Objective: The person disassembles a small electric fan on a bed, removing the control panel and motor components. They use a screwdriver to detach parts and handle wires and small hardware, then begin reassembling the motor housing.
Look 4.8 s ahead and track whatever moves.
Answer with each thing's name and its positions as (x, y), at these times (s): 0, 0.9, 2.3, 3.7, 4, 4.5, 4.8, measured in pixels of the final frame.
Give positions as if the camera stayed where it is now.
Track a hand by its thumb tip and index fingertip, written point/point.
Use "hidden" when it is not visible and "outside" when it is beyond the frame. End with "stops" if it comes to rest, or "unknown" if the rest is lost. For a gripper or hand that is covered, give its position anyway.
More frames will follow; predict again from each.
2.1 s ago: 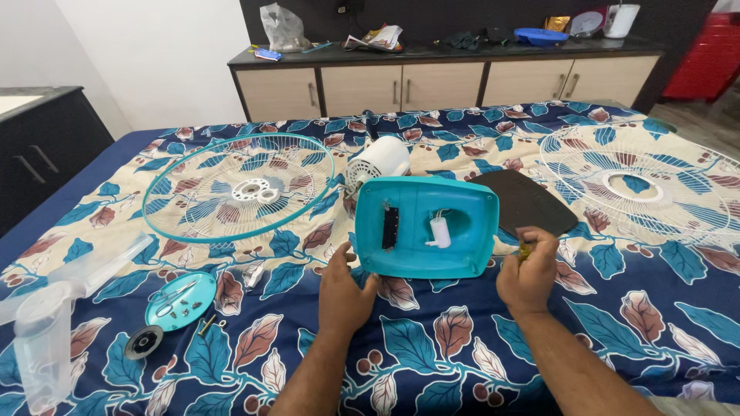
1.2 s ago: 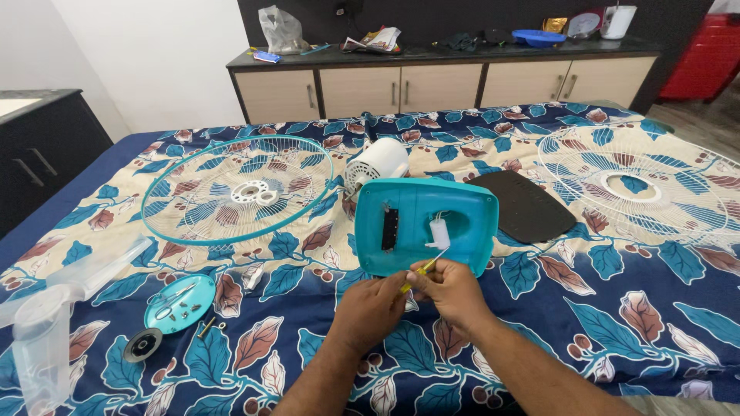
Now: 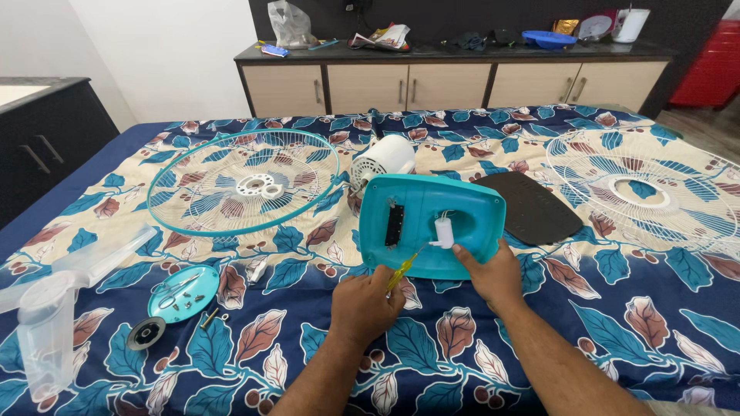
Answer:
yellow-handled screwdriver: (404, 269) (412, 268) (415, 266) (413, 279) (418, 277) stops
left hand: (396, 287)/(390, 278) (406, 287)/(400, 278) (408, 269)/(410, 293) (416, 261)/(416, 272) (419, 263)/(424, 277) (424, 268)/(422, 275) (414, 260)/(419, 271)

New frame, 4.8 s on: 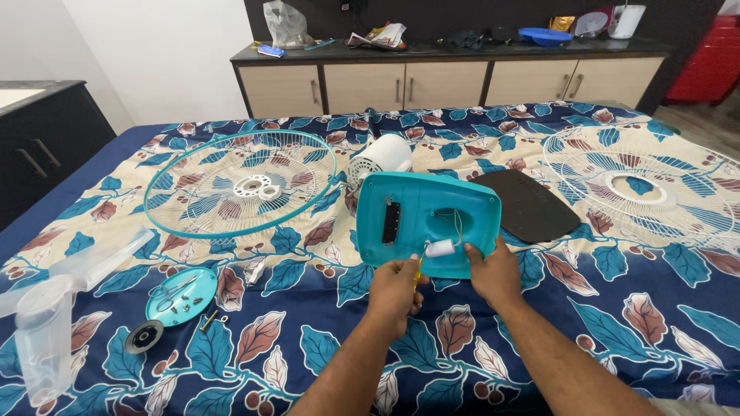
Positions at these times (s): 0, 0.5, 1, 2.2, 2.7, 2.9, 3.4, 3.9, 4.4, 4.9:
yellow-handled screwdriver: (417, 274) (419, 274) (424, 282) (428, 289) (414, 273) (413, 246) (431, 242) (432, 241) (413, 238) (403, 255)
white cylindrical capacitor with wires: (439, 248) (439, 248) (439, 248) (439, 248) (444, 247) (447, 247) (447, 246) (446, 243) (443, 250) (428, 267)
left hand: (414, 259)/(419, 270) (411, 264)/(419, 262) (428, 263)/(430, 274) (430, 262)/(430, 267) (425, 248)/(427, 266) (430, 255)/(420, 245) (429, 247)/(421, 248) (429, 242)/(419, 244) (422, 234)/(422, 249) (411, 250)/(410, 267)
right hand: (466, 245)/(477, 235) (466, 244)/(478, 234) (467, 244)/(478, 237) (467, 245)/(477, 235) (465, 244)/(477, 233) (465, 245)/(479, 233) (465, 245)/(479, 233) (466, 245)/(476, 236) (465, 246)/(476, 236) (480, 250)/(521, 229)

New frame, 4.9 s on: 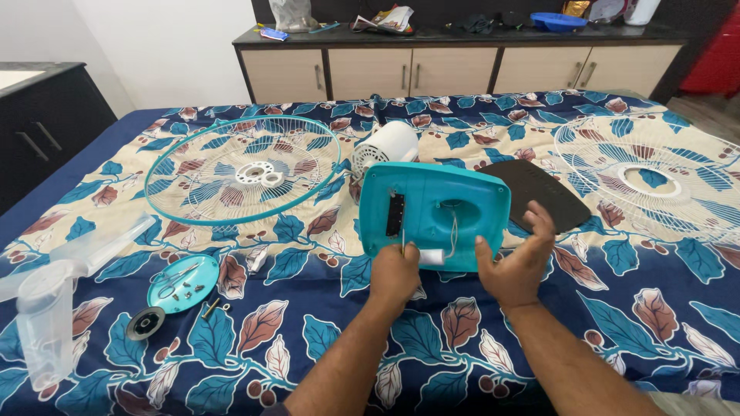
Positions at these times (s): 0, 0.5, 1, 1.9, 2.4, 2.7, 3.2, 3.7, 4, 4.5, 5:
yellow-handled screwdriver: (404, 244) (417, 254) (422, 255) (395, 253) (238, 277) (237, 278) (237, 279) (235, 279) (233, 285) (333, 264) hidden
left hand: (411, 239)/(410, 256) (431, 257)/(422, 258) (429, 256)/(422, 263) (407, 266)/(398, 264) (241, 279)/(236, 276) (241, 284)/(236, 274) (243, 287)/(236, 276) (240, 283)/(230, 277) (241, 281)/(228, 272) (350, 262)/(337, 245) (362, 275)/(358, 246)
right hand: (483, 240)/(526, 219) (436, 264)/(436, 245) (435, 260)/(438, 244) (437, 267)/(439, 254) (439, 269)/(441, 259) (418, 278)/(420, 270) (286, 329)/(278, 295) (284, 315)/(286, 296) (336, 303)/(337, 288) (425, 277)/(427, 249) (437, 255)/(433, 247)

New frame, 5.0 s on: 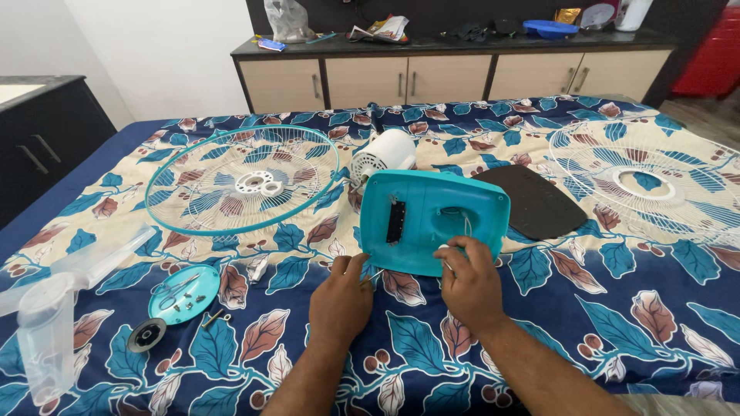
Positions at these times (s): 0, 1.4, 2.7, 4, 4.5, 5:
teal plastic fan base: (434, 223) (449, 235) (440, 228) stops
yellow-handled screwdriver: hidden (370, 266) (431, 260) (420, 264) (407, 262) (406, 264)
white cylindrical capacitor with wires: (445, 253) (485, 256) (432, 305) (410, 316) (408, 316) (424, 320)
left hand: (368, 282)/(364, 254) (380, 272)/(371, 243) (446, 271)/(441, 257) (438, 270)/(434, 282) (431, 269)/(423, 279) (431, 271)/(428, 268)
right hand: (441, 261)/(437, 253) (467, 255)/(485, 244) (454, 263)/(462, 242) (451, 266)/(455, 258) (448, 261)/(450, 250) (441, 267)/(445, 266)

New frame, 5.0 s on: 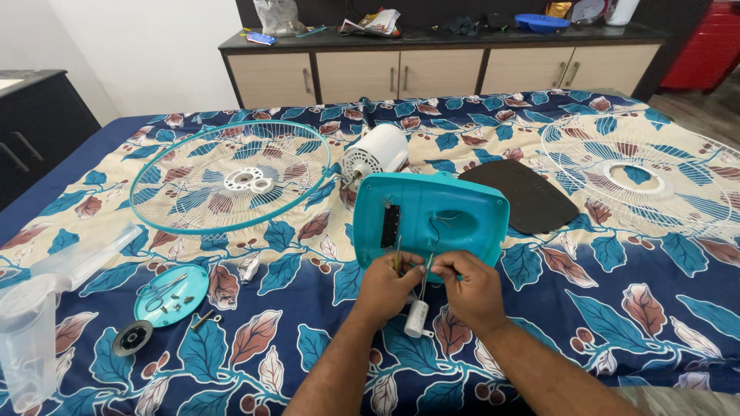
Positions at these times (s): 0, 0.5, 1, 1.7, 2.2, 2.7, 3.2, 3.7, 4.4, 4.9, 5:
teal plastic fan base: (430, 228) (430, 228) (430, 228) (430, 228) (430, 228) (446, 228) (434, 225) stops
yellow-handled screwdriver: (398, 262) (395, 266) (274, 266) (392, 247) (414, 258) (417, 267) (334, 272) (196, 249) (264, 270) (309, 269) (318, 269)
white cylindrical capacitor with wires: (416, 319) (415, 320) (416, 318) (414, 318) (416, 324) (413, 335) (380, 304) (226, 305) (272, 274) (261, 271) (258, 271)
left hand: (423, 269)/(421, 266) (425, 272)/(426, 280) (261, 215)/(271, 222) (415, 251)/(414, 265) (438, 262)/(436, 267) (435, 278)/(436, 285) (356, 254)/(357, 257) (231, 239)/(232, 245) (287, 284)/(264, 278) (313, 258)/(290, 238) (340, 254)/(318, 229)
right hand: (433, 265)/(437, 264) (430, 270)/(431, 267) (429, 274)/(436, 270) (428, 274)/(451, 248) (448, 255)/(445, 251) (456, 246)/(453, 253) (432, 259)/(440, 259) (428, 266)/(436, 267) (426, 269)/(435, 270) (440, 259)/(453, 247) (462, 259)/(489, 243)

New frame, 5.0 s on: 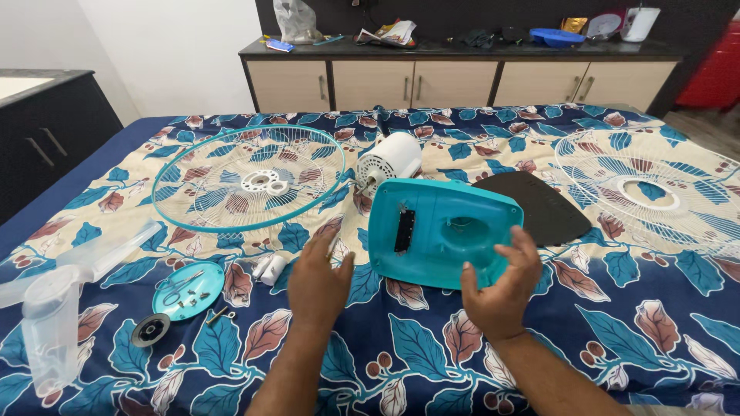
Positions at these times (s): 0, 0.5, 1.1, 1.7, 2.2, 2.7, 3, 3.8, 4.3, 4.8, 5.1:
teal plastic fan base: (445, 233) (503, 264) (644, 294) (650, 214) (571, 198) (597, 206) (517, 231) (447, 243) (448, 247) (442, 250) (440, 249)
yellow-handled screwdriver: (330, 272) (376, 273) (376, 269) (375, 270) (376, 271) (375, 269) (368, 268) (392, 272) (399, 260) (399, 265) (382, 262)
left hand: (352, 257)/(331, 232) (409, 288)/(387, 254) (400, 277)/(387, 265) (400, 278)/(388, 266) (400, 277)/(389, 265) (398, 278)/(387, 265) (388, 267)/(380, 258) (406, 270)/(387, 257) (411, 265)/(396, 254) (407, 267)/(393, 259) (402, 266)/(389, 254)
right hand: (473, 267)/(501, 251) (566, 246)/(560, 252) (689, 261)/(685, 260) (726, 258)/(738, 253) (590, 245)/(618, 241) (625, 249)/(644, 240) (562, 248)/(572, 238) (493, 263)/(544, 235) (478, 269)/(505, 249) (472, 272)/(502, 252) (470, 272)/(500, 256)

